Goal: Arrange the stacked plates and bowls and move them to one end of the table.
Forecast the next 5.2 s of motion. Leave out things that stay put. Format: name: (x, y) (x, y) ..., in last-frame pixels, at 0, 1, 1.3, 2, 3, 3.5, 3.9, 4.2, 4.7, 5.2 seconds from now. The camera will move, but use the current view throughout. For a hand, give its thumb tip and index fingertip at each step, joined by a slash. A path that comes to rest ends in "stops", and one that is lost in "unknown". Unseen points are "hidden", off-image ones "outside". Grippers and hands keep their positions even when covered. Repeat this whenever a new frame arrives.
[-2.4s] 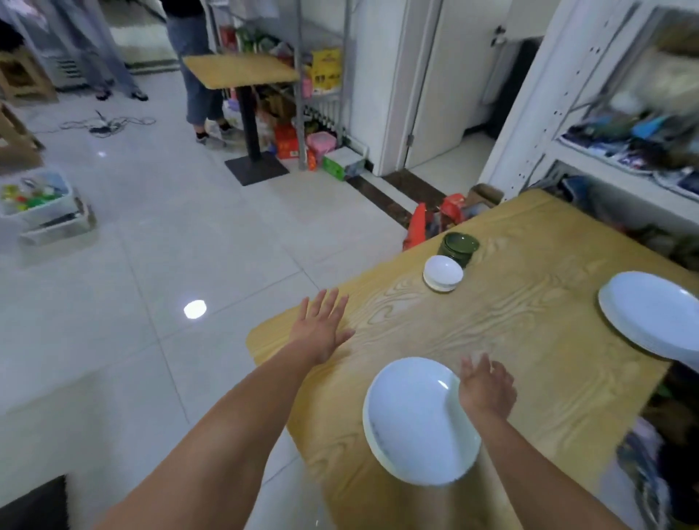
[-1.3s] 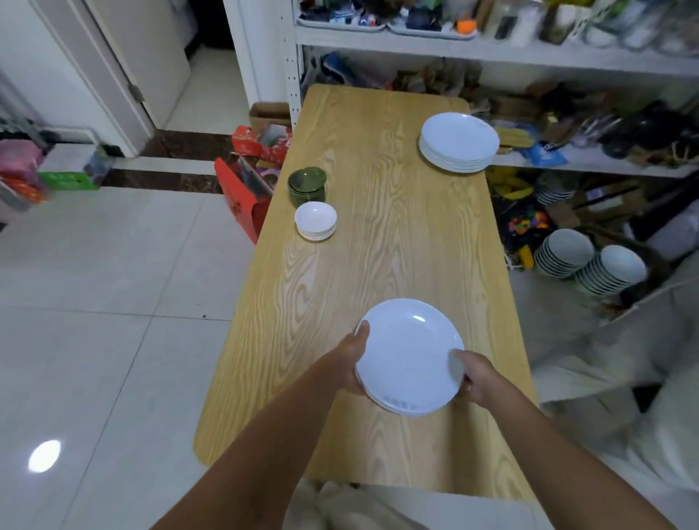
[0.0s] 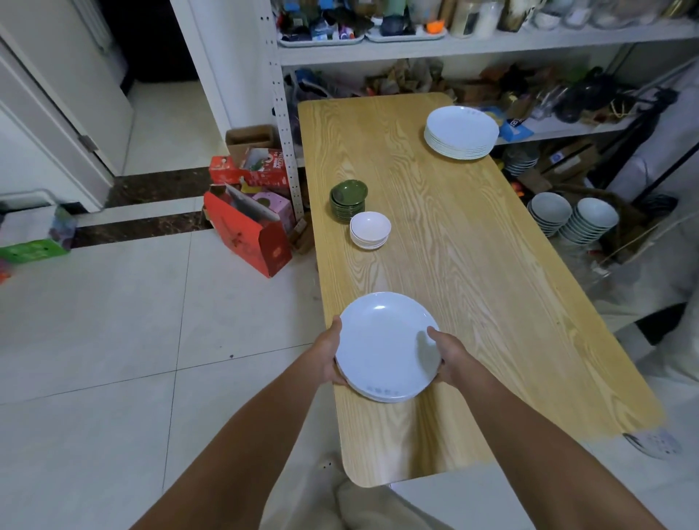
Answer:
stack of medium white plates: (387, 345) (373, 306) (373, 305) (369, 290) stops
stack of large white plates: (461, 131) (461, 131) (461, 131) (461, 131) (461, 131) (459, 132) (456, 138) (441, 149) (429, 158) (446, 196)
left hand: (340, 312)/(356, 334) (313, 281)/(341, 301) (317, 275)/(350, 292) (290, 217)/(279, 227) (404, 120)/(408, 104) (446, 103)/(436, 124) (448, 104)/(444, 126) (439, 111)/(426, 137) (434, 119)/(430, 144) (453, 147)/(451, 174)
right hand: (425, 329)/(421, 338) (411, 283)/(406, 287) (409, 284)/(404, 286) (424, 267)/(434, 285) (455, 145)/(477, 156) (472, 137)/(471, 162) (459, 151)/(469, 161) (454, 160)/(461, 167) (446, 155)/(443, 175) (468, 193)/(466, 219)

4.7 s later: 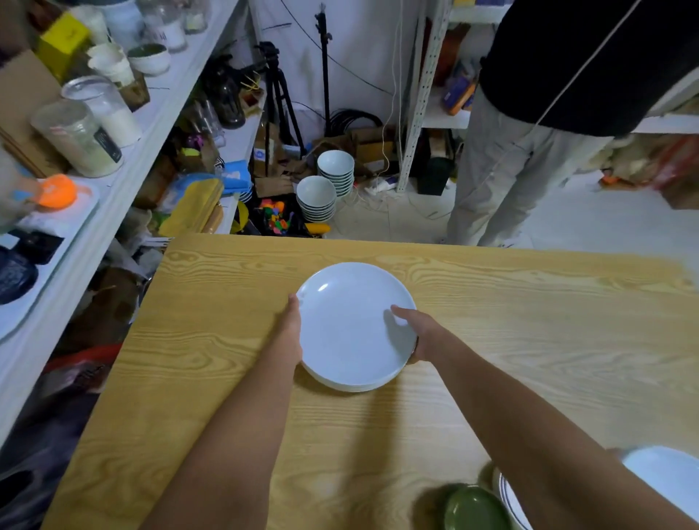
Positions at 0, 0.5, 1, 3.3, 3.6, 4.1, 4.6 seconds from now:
stack of large white plates: (355, 326) (500, 348) outside outside outside outside outside
left hand: (295, 292)/(316, 310) (453, 313)/(462, 326) (692, 403)/outside outside outside outside outside
right hand: (388, 308)/(394, 319) (571, 338)/(557, 343) outside outside outside outside outside

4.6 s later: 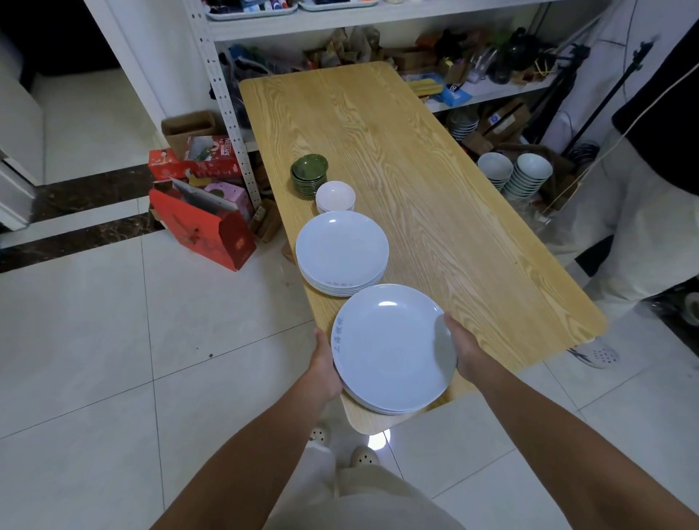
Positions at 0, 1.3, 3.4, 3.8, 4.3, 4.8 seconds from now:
stack of large white plates: (393, 349) (393, 354) (390, 366) stops
stack of small white bowls: (335, 197) (335, 197) (335, 197) (335, 197) (331, 202) (303, 210)
left hand: (321, 325)/(358, 331) (324, 322)/(352, 335) (292, 238)/(317, 261) (274, 204)/(297, 223) (276, 195)/(297, 224) (278, 207)/(297, 234)
right hand: (443, 314)/(435, 322) (429, 298)/(423, 316) (368, 229)/(376, 246) (363, 204)/(369, 214) (339, 193)/(338, 193) (309, 186)/(313, 201)

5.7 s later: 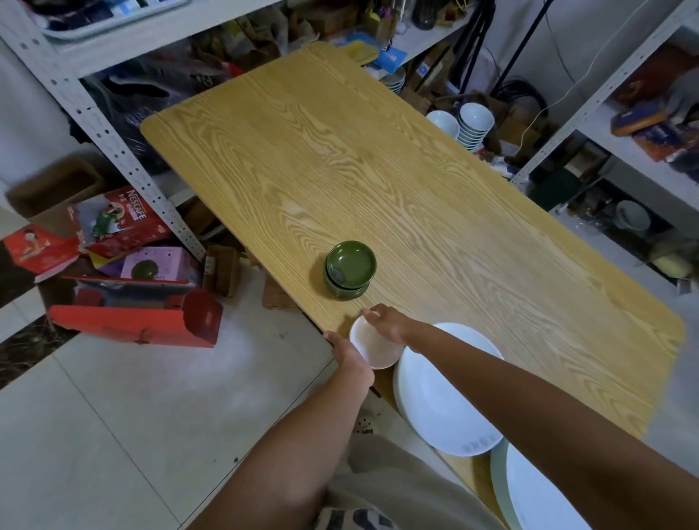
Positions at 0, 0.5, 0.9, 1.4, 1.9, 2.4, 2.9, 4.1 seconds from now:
stack of small green bowls: (349, 269) (350, 268) (346, 272) (326, 294) (330, 294) (338, 303) stops
left hand: (330, 330)/(345, 339) (287, 288)/(316, 299) (285, 279)/(314, 296) (282, 283)/(316, 290) (284, 285)/(314, 297) (305, 293)/(322, 305) (320, 323)/(350, 326) (431, 435)/(462, 447)
right hand: (365, 306)/(371, 309) (359, 232)/(367, 239) (341, 246)/(346, 253) (319, 266)/(324, 272) (330, 255)/(336, 270) (326, 274)/(330, 278) (377, 278)/(374, 311) (546, 348)/(533, 359)

